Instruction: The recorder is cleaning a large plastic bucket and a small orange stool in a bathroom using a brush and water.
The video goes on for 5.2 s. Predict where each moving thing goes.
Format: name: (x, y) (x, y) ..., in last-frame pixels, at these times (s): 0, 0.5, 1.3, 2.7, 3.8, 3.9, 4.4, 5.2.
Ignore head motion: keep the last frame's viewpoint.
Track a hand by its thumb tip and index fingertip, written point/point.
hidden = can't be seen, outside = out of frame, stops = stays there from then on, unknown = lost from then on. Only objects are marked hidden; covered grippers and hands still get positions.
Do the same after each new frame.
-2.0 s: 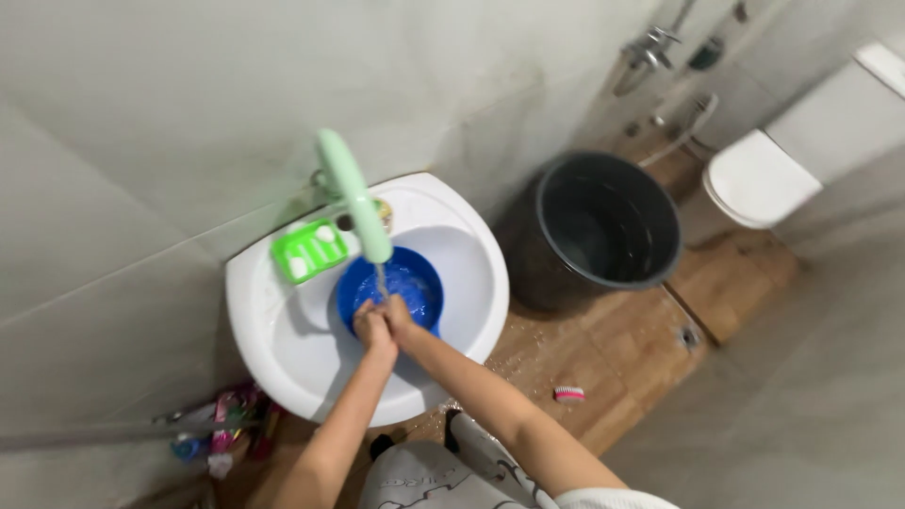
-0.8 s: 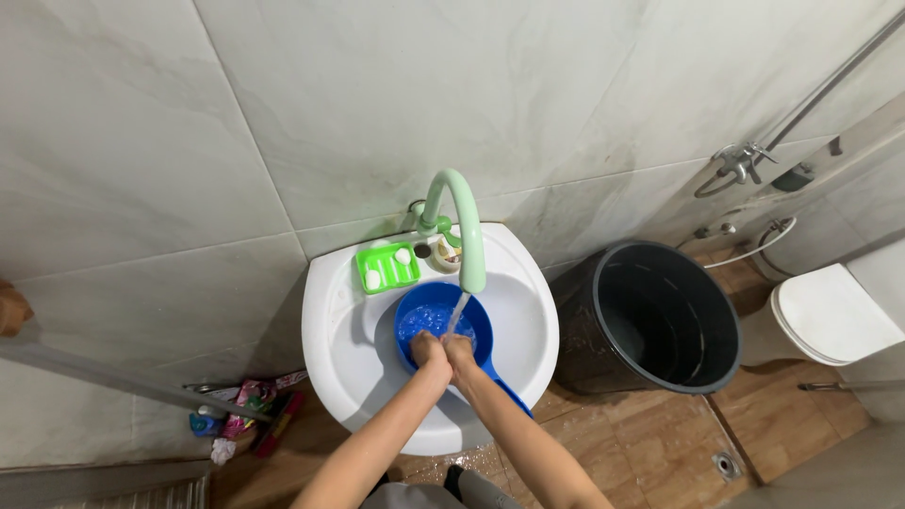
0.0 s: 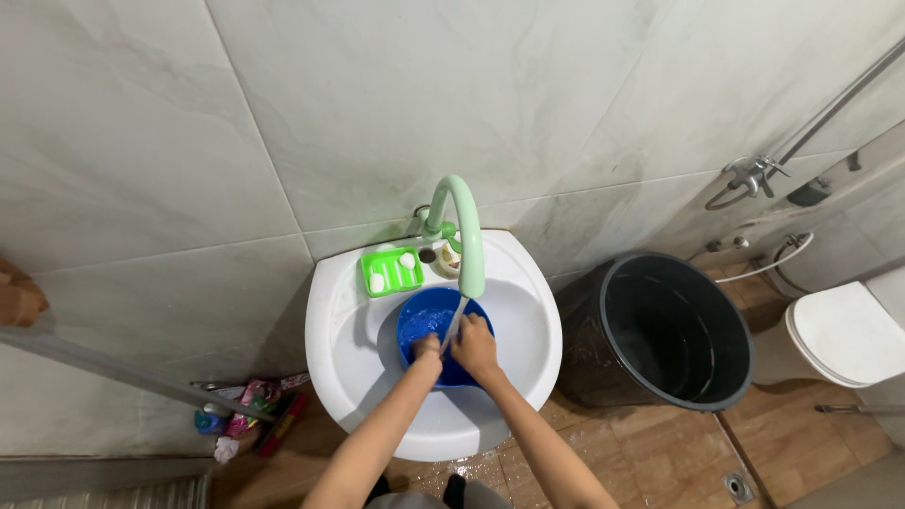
blue plastic water dipper: (444, 336) (445, 334) (442, 341) (456, 358) (582, 472) (584, 455) (596, 439) (583, 393)
left hand: (431, 329)/(438, 332) (428, 328)/(435, 326) (433, 337)/(434, 334) (463, 365)/(462, 353) (592, 458)/(589, 455) (596, 446)/(591, 438) (601, 443)/(601, 440) (586, 408)/(582, 401)
right hand: (455, 338)/(458, 327) (449, 361)/(439, 349) (453, 304)/(455, 297) (482, 405)/(479, 425) (581, 487)/(578, 497) (580, 466)/(577, 474) (589, 458)/(583, 466) (573, 414)/(559, 410)

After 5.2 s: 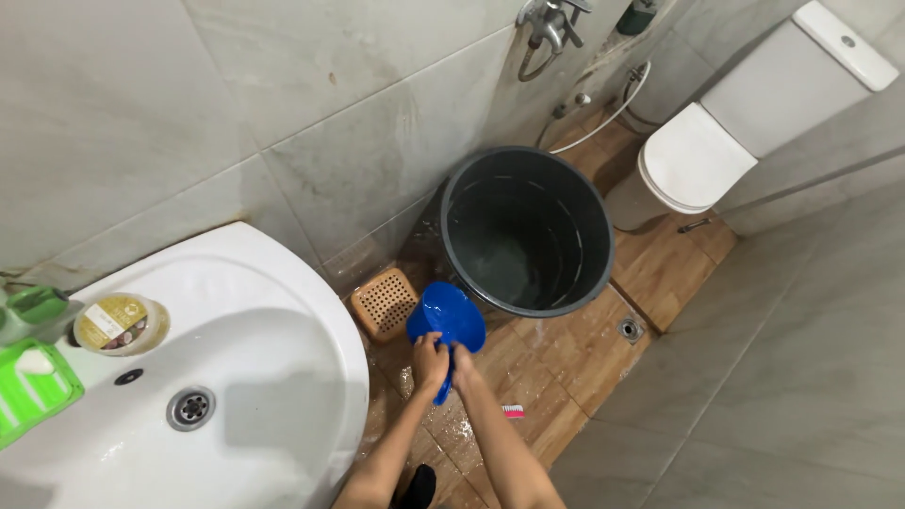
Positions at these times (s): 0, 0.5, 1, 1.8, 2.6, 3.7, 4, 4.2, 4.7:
blue plastic water dipper: (447, 320) (484, 399) (521, 363) (559, 367) (560, 257) (561, 214) (636, 192) (668, 203) (675, 214)
left hand: (443, 343)/(439, 335) (466, 368)/(465, 364) (497, 356)/(495, 348) (549, 348)/(542, 343) (528, 284)/(518, 280) (559, 230)/(549, 222) (634, 209)/(630, 196) (668, 212)/(664, 200) (659, 232)/(644, 229)
right hand: (450, 341)/(436, 342) (482, 374)/(472, 374) (512, 371)/(500, 375) (534, 376)/(530, 377) (554, 286)/(564, 291) (564, 253)/(565, 255) (633, 236)/(632, 237) (664, 248)/(663, 253) (696, 226)/(698, 218)

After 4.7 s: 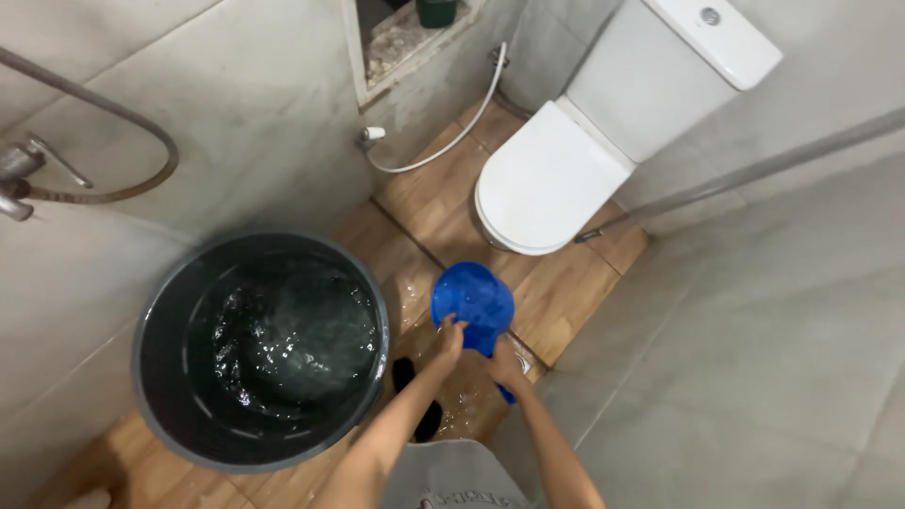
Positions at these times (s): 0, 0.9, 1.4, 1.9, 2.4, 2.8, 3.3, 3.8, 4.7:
blue plastic water dipper: (472, 304) (449, 205) (407, 201) (398, 181) (403, 150) (342, 189) (338, 308) (337, 315) (232, 450)
left hand: (467, 318)/(456, 309) (442, 234)/(425, 234) (421, 216)/(402, 222) (408, 214)/(391, 218) (396, 218)/(379, 224) (354, 254)/(341, 260) (341, 351)/(328, 362) (322, 371)/(319, 377) outside
right hand: (470, 348)/(479, 329) (473, 242)/(474, 228) (454, 222)/(446, 216) (419, 214)/(425, 195) (411, 185)/(422, 186) (389, 205)/(404, 224) (361, 301)/(383, 297) (363, 309)/(365, 298) (277, 431)/(296, 414)

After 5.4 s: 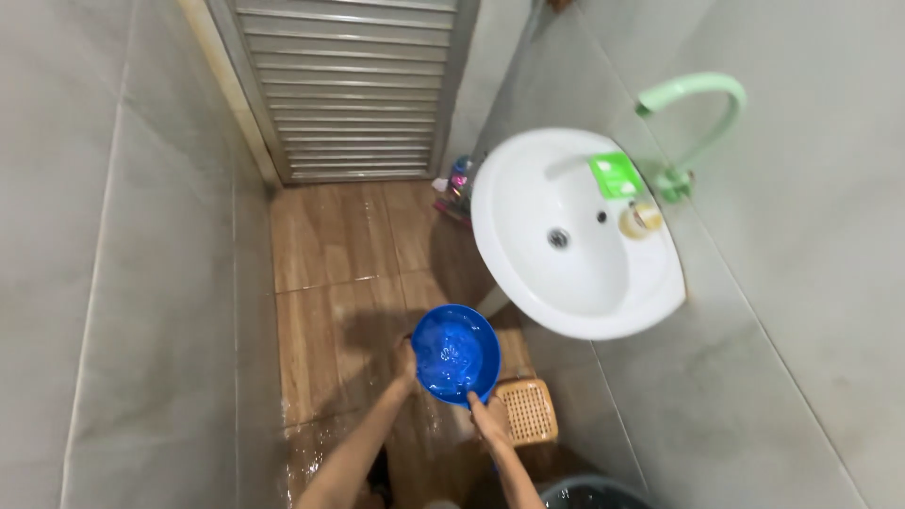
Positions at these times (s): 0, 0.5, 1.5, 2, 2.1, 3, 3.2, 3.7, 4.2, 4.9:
blue plastic water dipper: (454, 355) (392, 257) (237, 205) (298, 263) (319, 278) (325, 280) (358, 254) (404, 250) (416, 320) (417, 353)
left hand: (409, 336)/(419, 331) (350, 249)/(356, 256) (209, 241)/(192, 244) (306, 329)/(289, 346) (321, 340)/(304, 358) (363, 294)/(350, 319) (390, 258)/(387, 285) (433, 268)/(435, 276) (446, 310)/(457, 330) (444, 381)/(448, 380)
right hand: (471, 392)/(473, 409) (412, 282)/(420, 290) (269, 187)/(277, 186) (289, 240)/(295, 226) (303, 260)/(307, 245) (319, 249)/(308, 255) (340, 230)/(329, 227) (380, 258)/(370, 251) (387, 308)/(379, 311) (382, 373)/(380, 363)

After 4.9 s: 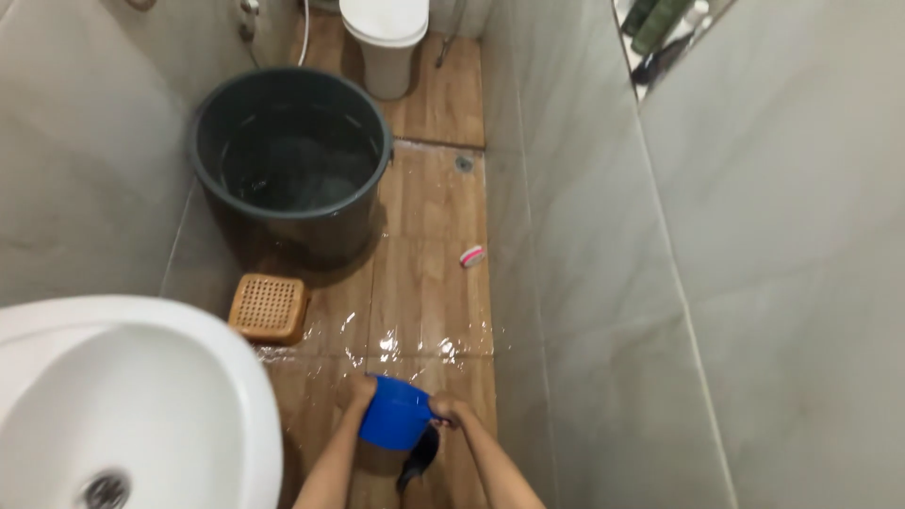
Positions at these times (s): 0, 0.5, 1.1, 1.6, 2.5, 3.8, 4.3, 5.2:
blue plastic water dipper: (394, 413) (444, 242) (478, 140) (502, 101) (455, 193) (301, 198) (155, 327) (256, 124)
pink and white scrub brush: (471, 256) (471, 256) (471, 256) (471, 256) (503, 245) (314, 111) (63, 249) (89, 336)
left hand: (373, 375)/(367, 376) (451, 255)/(436, 264) (467, 180)/(448, 141) (490, 128)/(473, 99) (442, 209)/(432, 186) (325, 229)/(283, 252) (191, 360)/(179, 370) (265, 159)/(253, 170)
right hand: (434, 397)/(436, 408) (469, 263)/(475, 276) (498, 190)/(488, 195) (509, 161)/(500, 167) (489, 245)/(493, 243) (326, 140)/(311, 123) (69, 238)/(58, 212) (298, 89)/(292, 118)

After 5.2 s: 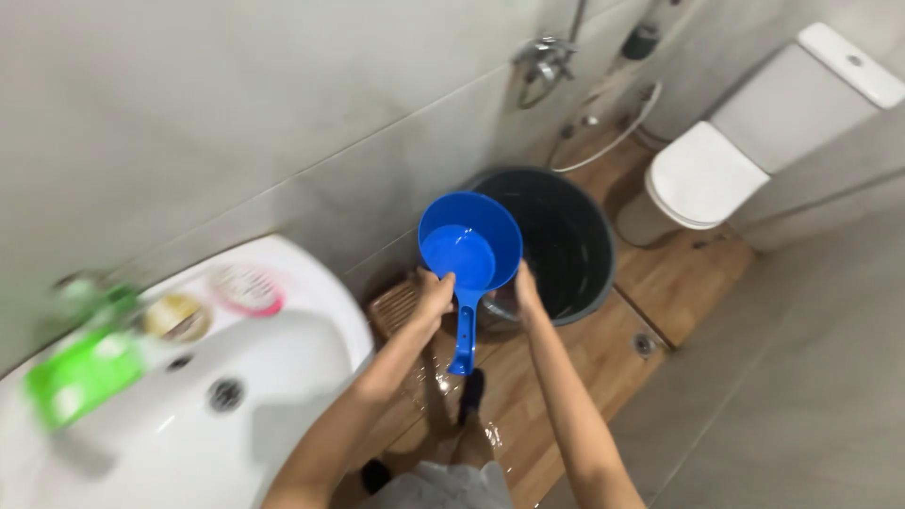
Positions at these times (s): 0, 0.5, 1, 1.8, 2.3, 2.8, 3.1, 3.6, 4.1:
blue plastic water dipper: (470, 245) (541, 276) (539, 306) (457, 251) (416, 290) (423, 267) (438, 287) (492, 340) (482, 397)
left hand: (450, 274)/(438, 266) (527, 301)/(522, 299) (528, 304)/(514, 300) (432, 253)/(415, 236) (413, 269)/(382, 264) (407, 273)/(374, 266) (410, 273)/(389, 263) (453, 318)/(455, 303) (461, 349)/(453, 346)
right hand: (517, 252)/(496, 257) (545, 291)/(548, 294) (543, 321)/(556, 313) (481, 282)/(488, 295) (445, 296)/(444, 315) (451, 285)/(458, 308) (470, 311)/(476, 334) (524, 371)/(526, 392) (517, 413)/(511, 433)

